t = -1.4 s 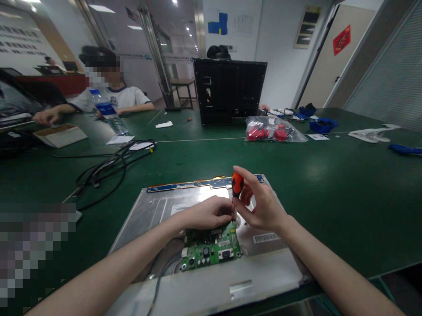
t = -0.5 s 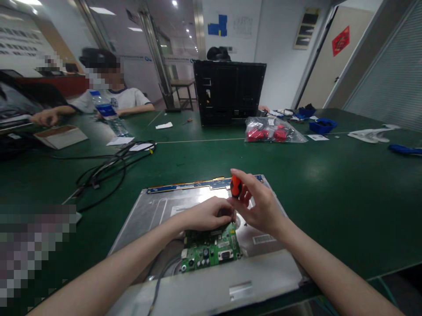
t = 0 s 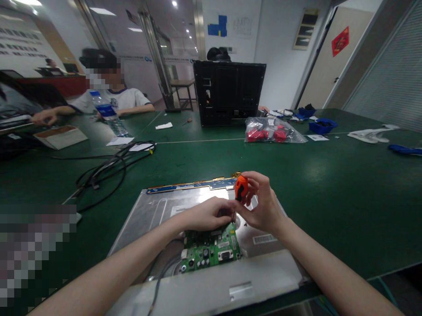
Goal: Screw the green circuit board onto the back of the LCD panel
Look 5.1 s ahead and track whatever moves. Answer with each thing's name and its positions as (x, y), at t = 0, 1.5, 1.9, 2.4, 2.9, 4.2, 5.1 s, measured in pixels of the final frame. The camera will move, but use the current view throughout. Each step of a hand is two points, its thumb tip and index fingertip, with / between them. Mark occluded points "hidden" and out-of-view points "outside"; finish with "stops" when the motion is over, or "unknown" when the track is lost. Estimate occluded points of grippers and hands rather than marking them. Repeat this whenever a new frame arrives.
right hand: (232, 201)/(241, 178) (236, 199)/(235, 172) (233, 199)/(230, 170) (232, 201)/(236, 175) (236, 199)/(236, 169) (232, 198)/(232, 166) (236, 199)/(239, 165)

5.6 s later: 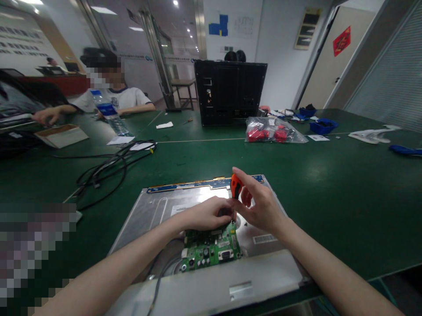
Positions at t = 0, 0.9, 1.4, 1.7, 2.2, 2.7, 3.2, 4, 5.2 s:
right hand: (233, 197)/(231, 170) (233, 199)/(236, 168) (232, 200)/(237, 174) (236, 198)/(236, 169) (232, 199)/(234, 167) (235, 200)/(231, 172) (233, 200)/(236, 172) (230, 202)/(234, 174) (239, 199)/(241, 170)

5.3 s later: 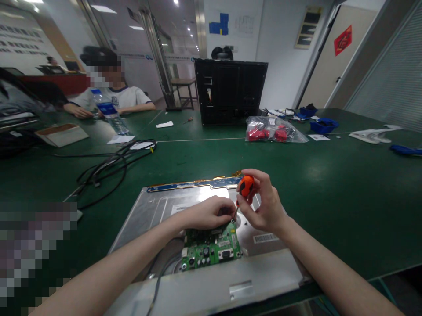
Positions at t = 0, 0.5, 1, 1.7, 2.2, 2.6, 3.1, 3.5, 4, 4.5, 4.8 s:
orange and black screwdriver: (244, 190) (239, 186) (237, 185) (241, 187) (243, 188) (239, 187) stops

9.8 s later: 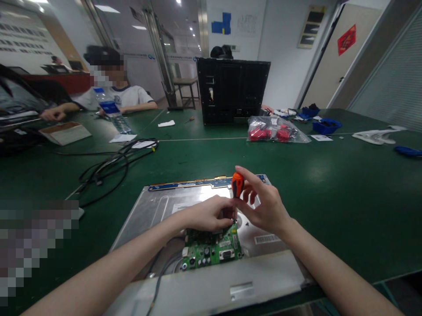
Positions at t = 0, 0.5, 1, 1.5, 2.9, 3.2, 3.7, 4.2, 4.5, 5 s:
orange and black screwdriver: (237, 187) (238, 188) (239, 189) (240, 186) (239, 186) (239, 186) (243, 187) (251, 180) (269, 163) (262, 164)
left hand: (230, 224)/(233, 221) (232, 223)/(233, 221) (232, 223)/(234, 222) (232, 222)/(235, 222) (231, 222)/(235, 223) (230, 222)/(235, 222) (230, 221)/(236, 223) (231, 222)/(235, 222) (234, 213)/(238, 210) (242, 221)/(247, 224)
right hand: (235, 197)/(235, 168) (236, 199)/(235, 169) (233, 200)/(238, 175) (235, 200)/(238, 170) (236, 199)/(239, 165) (237, 199)/(237, 166) (236, 199)/(241, 168) (242, 191)/(254, 162) (257, 169)/(277, 145) (255, 171)/(266, 148)

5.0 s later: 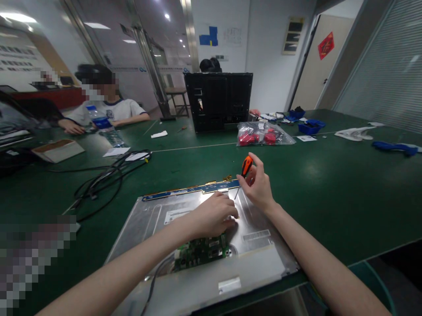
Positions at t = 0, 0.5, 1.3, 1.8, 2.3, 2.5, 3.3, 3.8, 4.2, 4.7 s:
orange and black screwdriver: (245, 169) (242, 173) (237, 178) (238, 181) (230, 199) (233, 201) (232, 205) (231, 209) (230, 213) (230, 217)
left hand: (231, 223)/(235, 225) (233, 227)/(235, 232) (227, 249)/(230, 255) (228, 270)/(233, 268) (228, 298)/(236, 271) (229, 303)/(235, 267) (229, 305)/(234, 261) stops
right hand: (239, 176)/(247, 154) (237, 180)/(243, 157) (232, 185)/(237, 162) (228, 193)/(239, 160) (222, 212)/(229, 182) (224, 213)/(233, 185) (225, 216)/(233, 186) (224, 222)/(230, 191) (223, 227)/(229, 195) (224, 232)/(230, 201)

